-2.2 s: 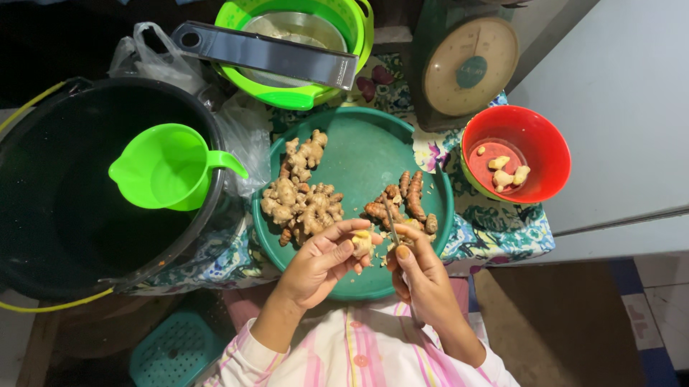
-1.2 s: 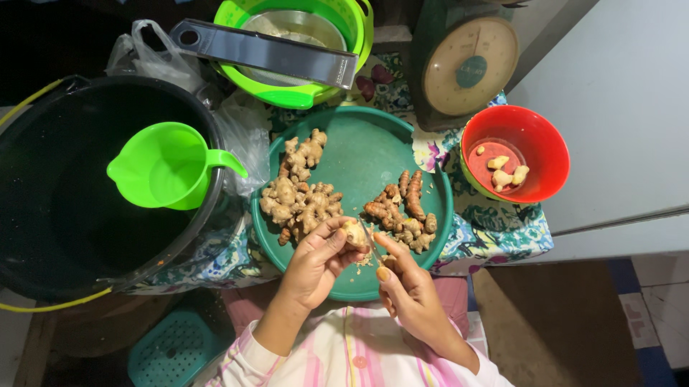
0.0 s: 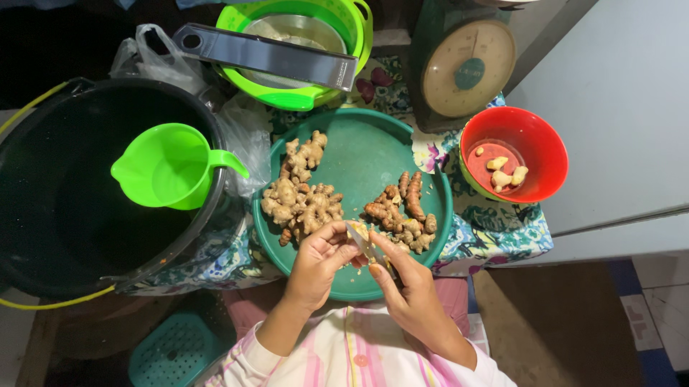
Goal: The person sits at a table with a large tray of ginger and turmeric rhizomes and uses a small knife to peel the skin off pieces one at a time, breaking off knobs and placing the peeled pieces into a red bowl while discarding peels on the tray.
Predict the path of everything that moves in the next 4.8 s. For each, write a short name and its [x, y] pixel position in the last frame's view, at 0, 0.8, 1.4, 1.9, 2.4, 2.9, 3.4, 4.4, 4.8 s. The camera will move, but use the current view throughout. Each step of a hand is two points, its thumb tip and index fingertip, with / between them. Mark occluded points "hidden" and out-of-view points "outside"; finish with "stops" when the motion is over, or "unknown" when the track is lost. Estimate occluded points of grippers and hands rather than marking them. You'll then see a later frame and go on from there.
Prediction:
left hand: [355, 246]/[360, 229] [360, 249]/[364, 239] [363, 250]/[366, 237] [371, 256]/[375, 238] [356, 249]/[354, 219] [348, 255]/[354, 220] [352, 249]/[357, 222] [357, 248]/[360, 217] [356, 248]/[357, 216]
right hand: [373, 268]/[373, 234] [374, 266]/[375, 238] [375, 263]/[377, 233] [386, 250]/[380, 232] [379, 275]/[380, 240] [374, 275]/[372, 244] [374, 268]/[373, 237] stops

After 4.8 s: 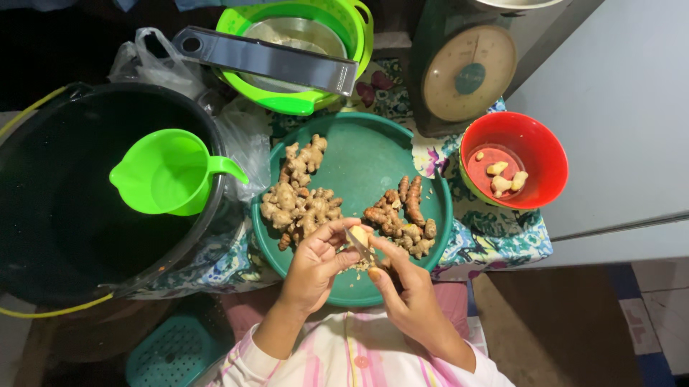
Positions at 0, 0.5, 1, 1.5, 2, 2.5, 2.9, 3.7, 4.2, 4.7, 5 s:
small metal knife: [383, 271] [379, 271] [385, 270] [395, 268] [377, 276] [376, 276] [382, 264] [380, 270] [380, 270] [397, 268] [415, 254]
left hand: [355, 255]/[357, 223] [361, 260]/[361, 230] [362, 261]/[362, 231] [342, 244]/[348, 216] [347, 253]/[348, 222] [349, 252]/[346, 223] [351, 251]/[345, 222] [347, 251]/[356, 227] [352, 256]/[361, 236] [347, 248]/[360, 227] [342, 247]/[351, 219]
right hand: [373, 272]/[374, 239] [371, 265]/[372, 243] [383, 253]/[374, 241] [392, 255]/[383, 229] [368, 281]/[365, 242] [364, 275]/[362, 240] [370, 258]/[367, 231] [371, 276]/[365, 242] [369, 273]/[367, 245] [400, 252]/[388, 231] [427, 219]/[404, 227]

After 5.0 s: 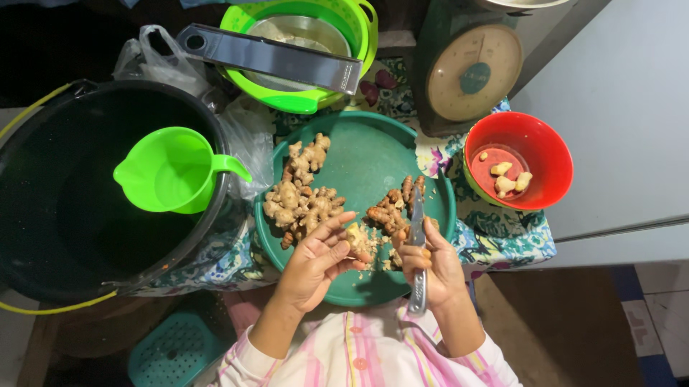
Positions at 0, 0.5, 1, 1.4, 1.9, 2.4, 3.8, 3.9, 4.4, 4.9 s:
small metal knife: [418, 254] [390, 271] [377, 270] [374, 272] [376, 267] [381, 276] [378, 274] [377, 273] [378, 268] [384, 274]
left hand: [346, 246]/[354, 219] [344, 245]/[348, 220] [351, 251]/[354, 229] [346, 257]/[352, 233] [356, 256]/[356, 233] [352, 251]/[350, 233] [353, 255]/[347, 233] [351, 255]/[344, 237] [353, 257]/[345, 240] [360, 263]/[352, 245]
right hand: [430, 220]/[407, 227] [392, 258]/[378, 235] [367, 274]/[370, 235] [367, 278]/[368, 238] [368, 268]/[369, 240] [373, 267]/[375, 230] [372, 276]/[372, 238] [371, 276]/[369, 242] [369, 272]/[367, 243] [378, 259]/[373, 247]

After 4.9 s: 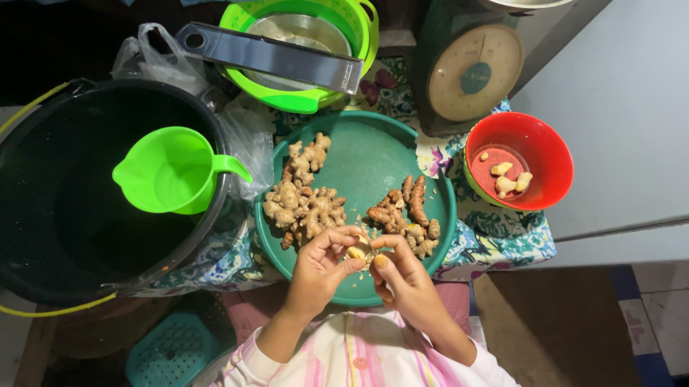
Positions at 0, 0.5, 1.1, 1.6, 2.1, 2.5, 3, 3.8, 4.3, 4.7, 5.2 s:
small metal knife: [385, 275] [390, 272] [380, 269] [382, 271] [377, 264] [396, 260] [376, 270] [391, 267] [377, 266] [392, 262] [381, 274]
small partly peeled ginger piece: [358, 253] [360, 240] [357, 250] [356, 241] [361, 250] [361, 240] [350, 239] [347, 238] [349, 240] [346, 237] [347, 244]
left hand: [361, 264]/[353, 246] [344, 239]/[359, 227] [353, 253]/[356, 238] [348, 248]/[356, 230] [358, 254]/[359, 240] [350, 247]/[355, 234] [353, 251]/[354, 230] [354, 251]/[347, 230] [357, 253]/[351, 237] [349, 246]/[345, 229] [352, 251]/[347, 238]
right hand: [380, 260]/[375, 248] [385, 261]/[383, 231] [372, 264]/[374, 242] [372, 273]/[374, 238] [371, 263]/[374, 241] [397, 246]/[386, 233] [371, 275]/[370, 237] [390, 256]/[380, 231] [370, 267]/[368, 240] [395, 250]/[380, 229] [372, 275]/[371, 239]

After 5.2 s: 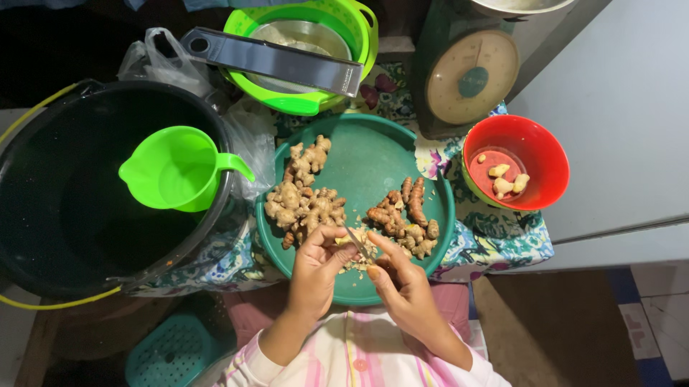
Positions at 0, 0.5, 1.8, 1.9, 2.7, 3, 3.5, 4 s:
right hand: [372, 272]/[370, 236] [379, 266]/[376, 235] [381, 261]/[368, 237] [385, 258]/[367, 238] [389, 252]/[373, 246] [375, 270]/[367, 239] [378, 269]/[373, 239] [374, 276]/[369, 247]

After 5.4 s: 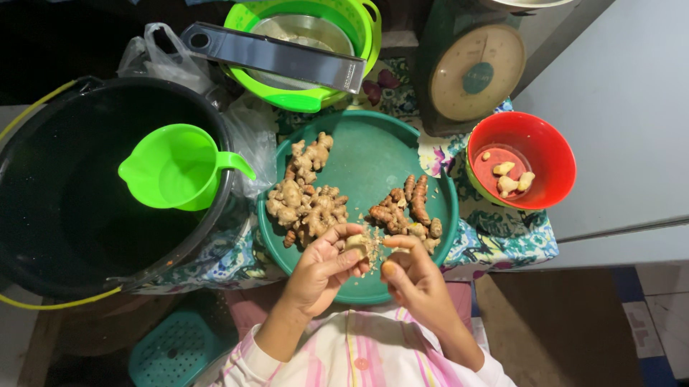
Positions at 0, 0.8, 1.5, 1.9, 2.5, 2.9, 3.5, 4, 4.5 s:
small metal knife: [394, 277] [387, 273] [388, 279] [381, 271] [380, 265] [400, 256] [381, 277] [388, 273] [381, 278]
left hand: [354, 255]/[362, 233] [360, 254]/[364, 232] [342, 235]/[361, 230] [354, 249]/[363, 234] [361, 252]/[364, 243] [354, 247]/[355, 228] [354, 262]/[358, 229] [356, 256]/[363, 232] [354, 254]/[355, 232]
right hand: [390, 266]/[388, 243] [378, 264]/[375, 243] [381, 273]/[375, 244] [374, 274]/[374, 238] [371, 262]/[374, 241] [403, 242]/[391, 229] [372, 280]/[366, 252] [394, 262]/[380, 248] [371, 279]/[366, 247]

